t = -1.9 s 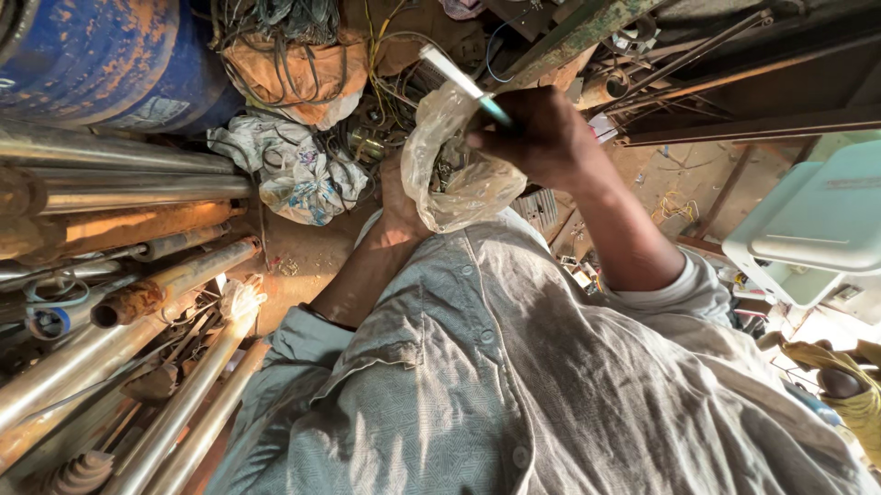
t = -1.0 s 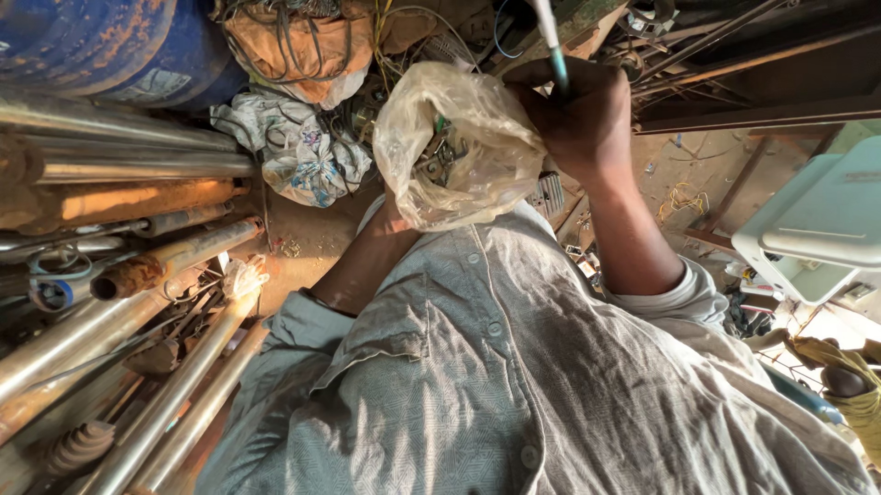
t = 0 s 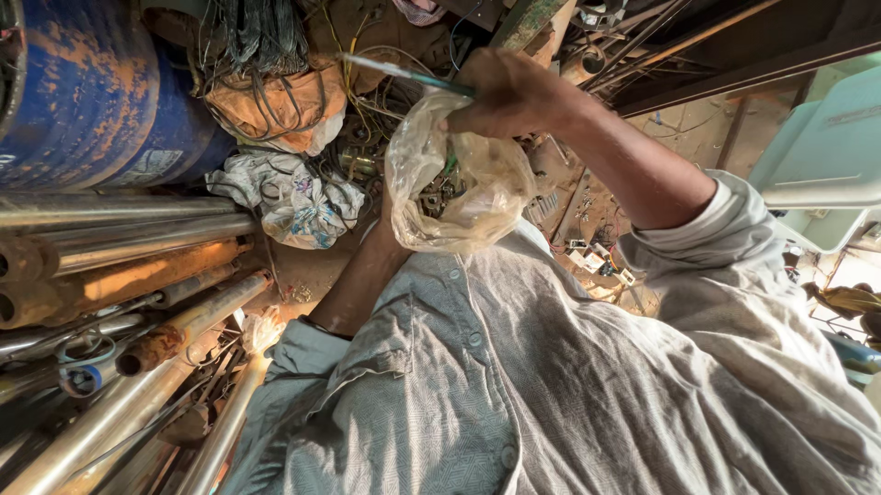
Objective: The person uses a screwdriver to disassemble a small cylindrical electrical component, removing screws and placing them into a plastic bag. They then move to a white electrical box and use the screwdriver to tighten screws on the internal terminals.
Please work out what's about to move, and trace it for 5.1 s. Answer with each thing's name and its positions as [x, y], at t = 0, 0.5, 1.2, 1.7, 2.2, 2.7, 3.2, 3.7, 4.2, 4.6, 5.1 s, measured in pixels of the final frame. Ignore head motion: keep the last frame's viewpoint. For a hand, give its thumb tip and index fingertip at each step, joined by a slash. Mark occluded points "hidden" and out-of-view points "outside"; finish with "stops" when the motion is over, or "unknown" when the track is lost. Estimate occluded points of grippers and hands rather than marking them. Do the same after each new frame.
green-handled screwdriver: [434, 83] [447, 69] [451, 176] [426, 160] [443, 145] [414, 191] [448, 202] [452, 179] [462, 206] [454, 244] [525, 124]
clear plastic bag of hardware: [458, 175] [470, 165] [445, 159] [451, 142] [462, 140] [443, 156] [453, 145] [454, 142] [451, 149] [452, 158] [449, 168]
left hand: [413, 153]/[445, 138] [416, 150]/[449, 131] [424, 144]/[461, 135] [418, 135]/[455, 132] [423, 137]/[458, 129] [422, 139]/[455, 131] [414, 139]/[449, 125] [437, 159]/[453, 129] [393, 147]/[449, 124] [386, 159]/[447, 135] [421, 164]/[453, 149]
right hand: [458, 130]/[477, 124] [468, 119]/[473, 97] [479, 156]/[467, 148] [459, 181]/[458, 141] [470, 142]/[469, 125] [459, 194]/[444, 168] [466, 194]/[452, 171] [464, 176]/[457, 136] [480, 191]/[469, 186] [479, 209]/[452, 194] [482, 160]/[505, 149]

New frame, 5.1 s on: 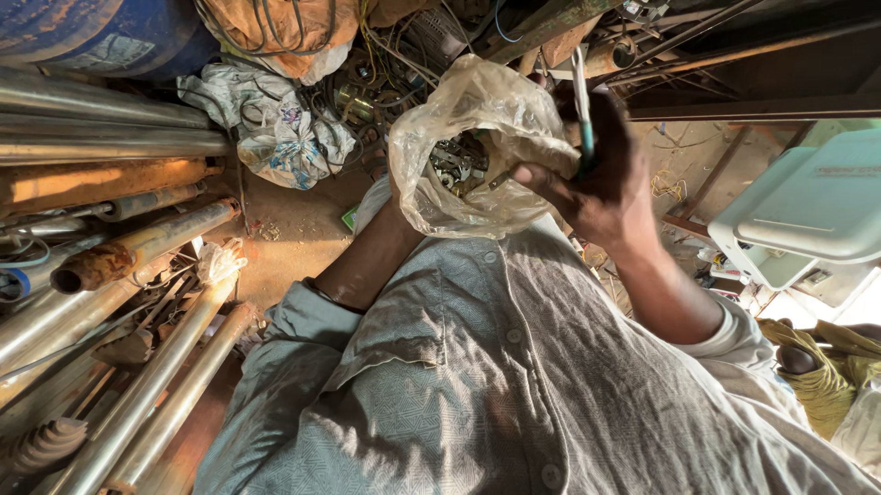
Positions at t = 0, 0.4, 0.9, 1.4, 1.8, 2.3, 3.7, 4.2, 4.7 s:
green-handled screwdriver: [585, 124] [611, 112] [648, 108] [667, 85] [645, 16] [324, 118] hidden hidden outside
clear plastic bag of hardware: [478, 148] [478, 146] [475, 154] [493, 147] [475, 161] [328, 110] outside outside hidden
left hand: [443, 133]/[479, 124] [433, 116]/[470, 109] [433, 133]/[463, 95] [451, 117]/[476, 110] [452, 112]/[472, 112] [392, 79]/[404, 87] [211, 89]/[223, 87] [215, 107]/[229, 101] [219, 100]/[237, 86]
right hand: [527, 153]/[553, 146] [539, 143]/[546, 148] [529, 147]/[537, 130] [545, 126]/[549, 107] [539, 117]/[527, 76] [364, 199]/[340, 20] outside outside outside

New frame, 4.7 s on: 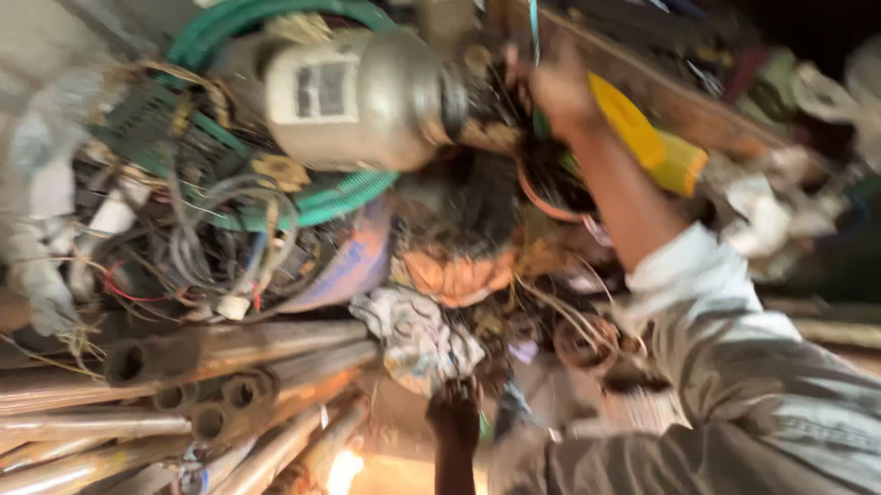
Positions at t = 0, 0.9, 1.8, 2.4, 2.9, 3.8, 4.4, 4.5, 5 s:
green-handled screwdriver: [535, 41] [754, 421] [636, 338] [583, 169] [626, 261] [675, 340] [709, 384] [727, 396] [702, 440]
handful of small screws: hidden [678, 442] [631, 363] [544, 260] [566, 271] [623, 356] [632, 420] [637, 428] [650, 440]
left hand: [450, 375]/[463, 364] [662, 416]/[694, 404] [615, 337]/[651, 327] [541, 247]/[554, 231] [541, 258]/[568, 233] [587, 357]/[618, 316] [602, 422]/[622, 372] [608, 428]/[626, 376] [611, 435]/[638, 384]
right hand: [505, 63]/[508, 75] [722, 463]/[736, 440] [641, 389]/[662, 349] [569, 181]/[580, 166] [587, 294]/[600, 278] [648, 386]/[656, 370] [676, 435]/[674, 422] [685, 442]/[682, 428] [693, 470]/[693, 450]

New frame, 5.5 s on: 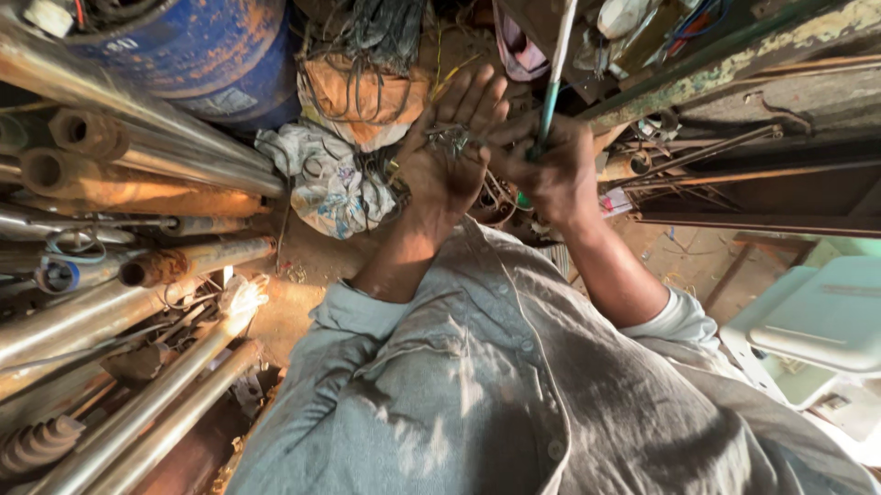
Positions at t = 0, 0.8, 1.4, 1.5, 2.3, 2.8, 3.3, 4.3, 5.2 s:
green-handled screwdriver: [551, 99] [495, 143] [573, 102] [564, 104] [516, 119] [501, 122] [575, 82] [512, 114] [538, 70]
handful of small screws: [447, 140] [455, 145] [462, 148] [465, 149] [468, 151] [470, 154] [471, 156] [464, 134] [453, 133]
left hand: [428, 108]/[470, 76] [439, 102]/[484, 58] [444, 110]/[485, 71] [445, 107]/[491, 68] [454, 110]/[502, 84] [464, 123]/[504, 101] [460, 125]/[503, 105] [456, 94]/[506, 69] [445, 106]/[466, 101]
right hand: [494, 157]/[494, 149] [479, 169]/[488, 155] [535, 135]/[529, 135] [533, 140]/[521, 132] [495, 140]/[499, 125] [499, 133]/[500, 128] [528, 110]/[529, 124] [495, 131]/[494, 117] [509, 108]/[503, 112]

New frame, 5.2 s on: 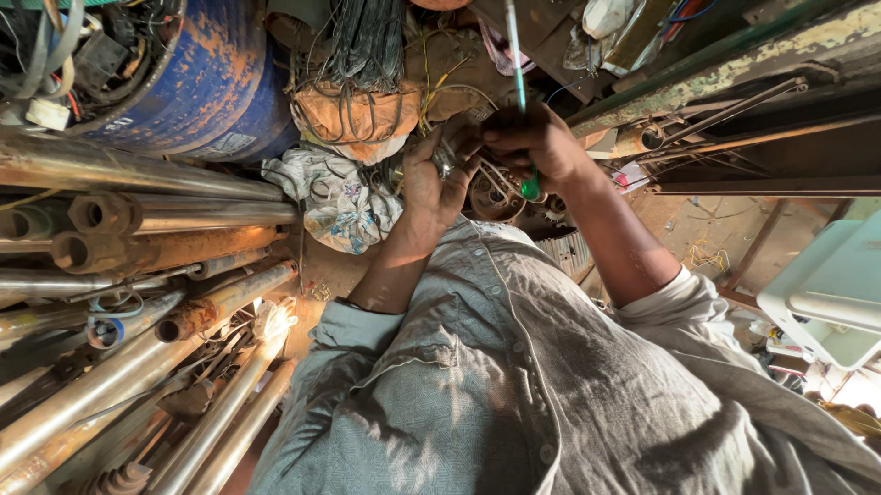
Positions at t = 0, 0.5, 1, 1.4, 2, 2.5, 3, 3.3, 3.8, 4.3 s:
green-handled screwdriver: [522, 96] [551, 103] [572, 206] [604, 270] [684, 305] [705, 478] outside outside outside outside
handful of small screws: [445, 161] [409, 159] hidden hidden hidden hidden [726, 398] [733, 393] hidden hidden
left hand: [433, 135]/[454, 127] [397, 141]/[403, 142] outside outside [628, 282]/[636, 304] [655, 390]/[655, 390] [741, 393]/[732, 397] [748, 381]/[737, 391] [848, 438]/[846, 436] outside
right hand: [496, 138]/[491, 142] [533, 127]/[525, 135] [555, 210]/[550, 208] [586, 267]/[582, 263] [671, 327]/[673, 317] [701, 476]/[683, 473] outside outside outside outside

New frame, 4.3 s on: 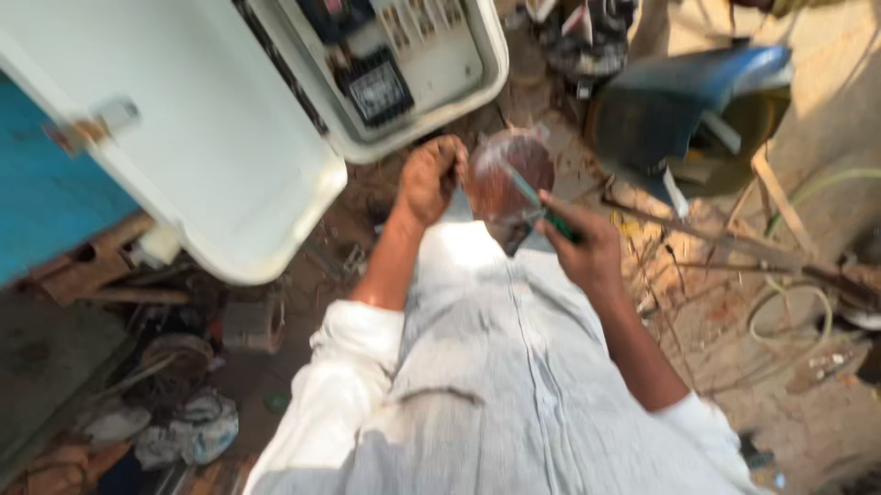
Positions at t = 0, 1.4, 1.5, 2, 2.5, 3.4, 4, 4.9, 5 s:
green-handled screwdriver: [534, 197] [438, 1] outside outside [426, 2] outside outside [438, 1] [442, 10]
left hand: [447, 151]/[458, 165] [428, 21]/[434, 21] [430, 17]/[435, 18] [427, 13]/[435, 16] [422, 13]/[433, 12] [432, 12]/[439, 15] [427, 8]/[433, 8] [392, 113]/[405, 131] [400, 114]/[410, 140]
right hand: [537, 227]/[544, 193] [452, 21]/[446, 4] [444, 16]/outside [433, 3]/[435, 6] [434, 24]/[438, 7] outside [434, 17]/[440, 6] [452, 22]/[460, 9] [456, 32]/[465, 21]

